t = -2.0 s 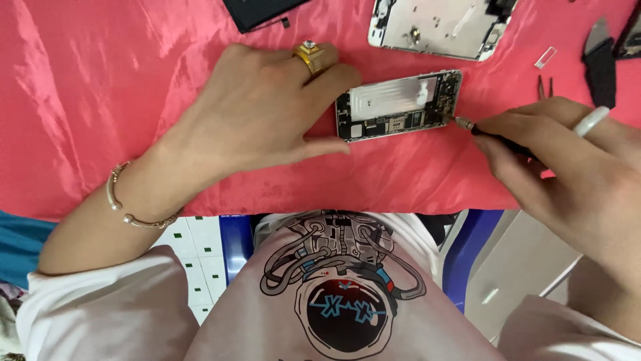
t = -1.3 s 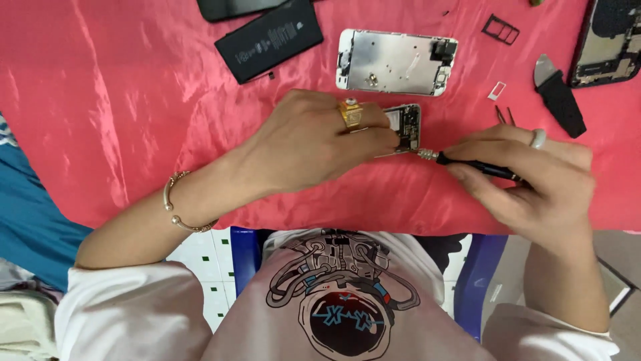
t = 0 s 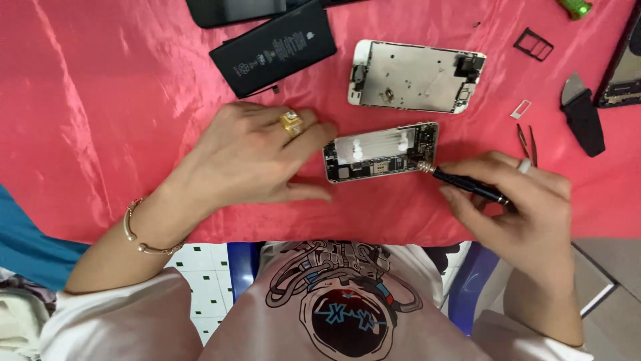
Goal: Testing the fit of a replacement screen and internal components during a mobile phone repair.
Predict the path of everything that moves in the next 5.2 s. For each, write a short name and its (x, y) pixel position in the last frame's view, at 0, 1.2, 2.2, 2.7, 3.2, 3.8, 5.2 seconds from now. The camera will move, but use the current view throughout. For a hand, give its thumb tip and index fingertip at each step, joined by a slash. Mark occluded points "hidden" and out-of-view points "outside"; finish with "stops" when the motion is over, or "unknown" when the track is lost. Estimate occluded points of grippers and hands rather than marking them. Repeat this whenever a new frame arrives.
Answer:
black precision screwdriver: (460, 182) (336, 180) hidden hidden hidden (315, 167) (324, 173)
left hand: (331, 189)/(326, 125) (312, 161)/(306, 126) (313, 150)/(301, 124) (318, 154)/(302, 122) (313, 150)/(304, 120) stops
right hand: (446, 195)/(451, 170) (348, 193)/(341, 171) (347, 192)/(328, 169) (340, 180)/(335, 164) (342, 197)/(327, 167) (341, 183)/(339, 167) (333, 179)/(325, 168)

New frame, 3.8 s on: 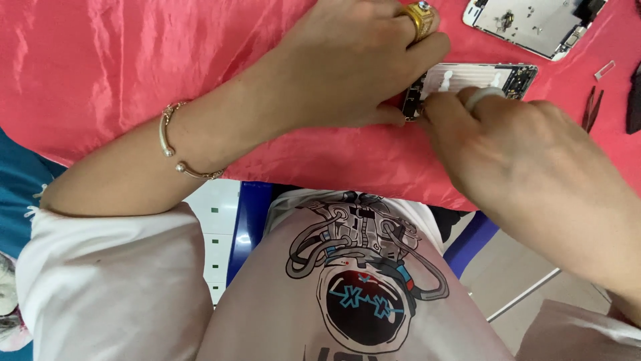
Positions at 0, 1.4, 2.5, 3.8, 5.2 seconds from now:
black precision screwdriver: (423, 113) (440, 121) (451, 127) (558, 181) (554, 136)
left hand: (403, 101)/(420, 50) (408, 95)/(422, 51) (403, 102)/(421, 50) (409, 108)/(439, 40) (422, 100)/(437, 42)
right hand: (455, 136)/(459, 117) (450, 130)/(446, 114) (450, 135)/(458, 112) (529, 188)/(559, 171) (552, 136)/(558, 123)

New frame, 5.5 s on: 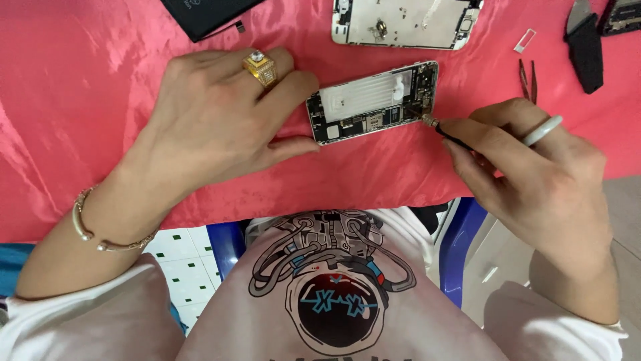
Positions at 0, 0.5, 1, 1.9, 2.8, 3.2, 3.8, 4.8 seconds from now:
black precision screwdriver: (453, 138) (449, 137) (449, 135) (548, 201) (552, 259) (545, 277) (504, 257) (499, 255)
left hand: (322, 134)/(305, 78) (321, 136)/(306, 76) (316, 135)/(304, 75) (441, 190)/(468, 183) (444, 243)/(467, 250) (447, 265)/(468, 276) (432, 265)/(441, 265) (407, 246)/(420, 246)
right hand: (454, 136)/(455, 124) (453, 135)/(450, 126) (452, 135)/(453, 123) (504, 196)/(531, 179) (509, 239)/(524, 234) (519, 252)/(518, 252) (462, 238)/(474, 228) (472, 244)/(497, 227)

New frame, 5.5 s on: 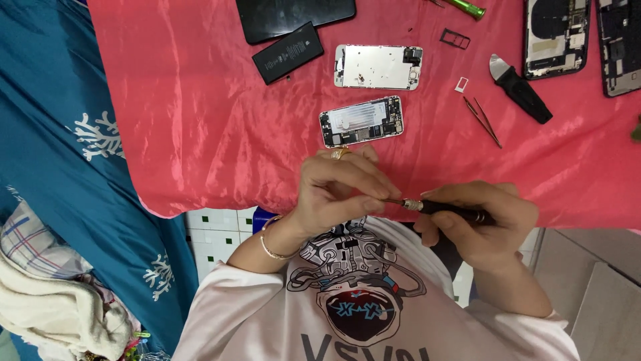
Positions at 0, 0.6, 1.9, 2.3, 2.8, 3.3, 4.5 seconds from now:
black precision screwdriver: (437, 209) (435, 207) (444, 219) (442, 215) (437, 210) (446, 213) (432, 156)
left hand: (381, 213)/(382, 200) (383, 216)/(381, 204) (379, 209)/(378, 203) (383, 204)/(381, 205) (384, 196)/(382, 197) (383, 201)/(382, 202) (364, 153)/(363, 113)
right hand: (435, 216)/(434, 199) (445, 206)/(429, 197) (431, 227)/(448, 203) (435, 219)/(448, 207) (435, 215)/(444, 211) (438, 233)/(453, 207) (428, 164)/(427, 143)

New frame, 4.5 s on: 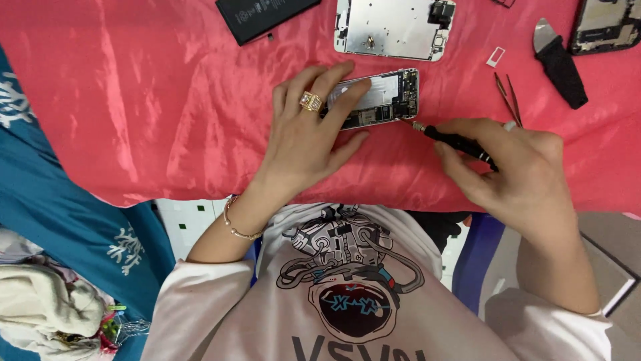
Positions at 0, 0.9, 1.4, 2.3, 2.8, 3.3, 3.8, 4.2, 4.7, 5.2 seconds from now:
black precision screwdriver: (451, 140) (442, 124) (439, 124) (418, 119) (418, 115) (426, 114) (461, 126) (465, 147) (474, 157) (472, 178)
left hand: (363, 130)/(364, 81) (362, 120)/(360, 77) (363, 119)/(359, 78) (357, 115)/(353, 74) (353, 112)/(347, 74) (349, 110)/(345, 71) (356, 115)/(354, 89) (380, 140)/(387, 112) (388, 150)/(396, 134) (391, 169)/(404, 154)
right hand: (444, 150)/(446, 125) (437, 129)/(436, 106) (437, 128)/(436, 108) (417, 113)/(421, 99) (415, 111)/(425, 109) (425, 107)/(433, 104) (449, 134)/(455, 110) (449, 158)/(461, 135) (463, 166)/(477, 143) (448, 186)/(474, 160)

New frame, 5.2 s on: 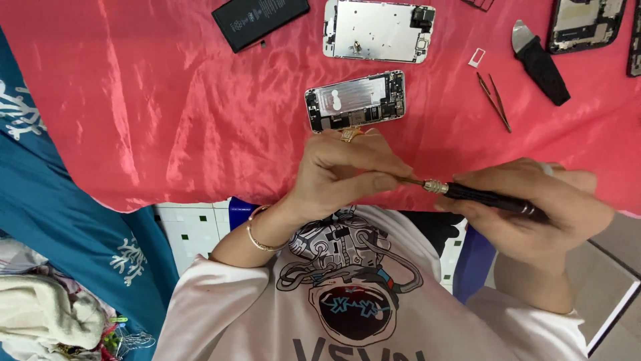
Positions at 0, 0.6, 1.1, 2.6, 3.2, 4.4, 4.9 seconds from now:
black precision screwdriver: (471, 195) (471, 199) (473, 200) (469, 200) (470, 194) (477, 175) (439, 147)
left hand: (393, 186)/(406, 172) (394, 191)/(404, 176) (391, 190)/(401, 179) (400, 189)/(400, 181) (400, 187)/(399, 182) (386, 158)/(386, 141) (366, 140)/(356, 93)
right hand: (448, 202)/(472, 177) (447, 204)/(472, 181) (451, 205)/(474, 184) (453, 202)/(472, 188) (451, 215)/(474, 174) (469, 182)/(483, 165) (435, 151)/(437, 135)

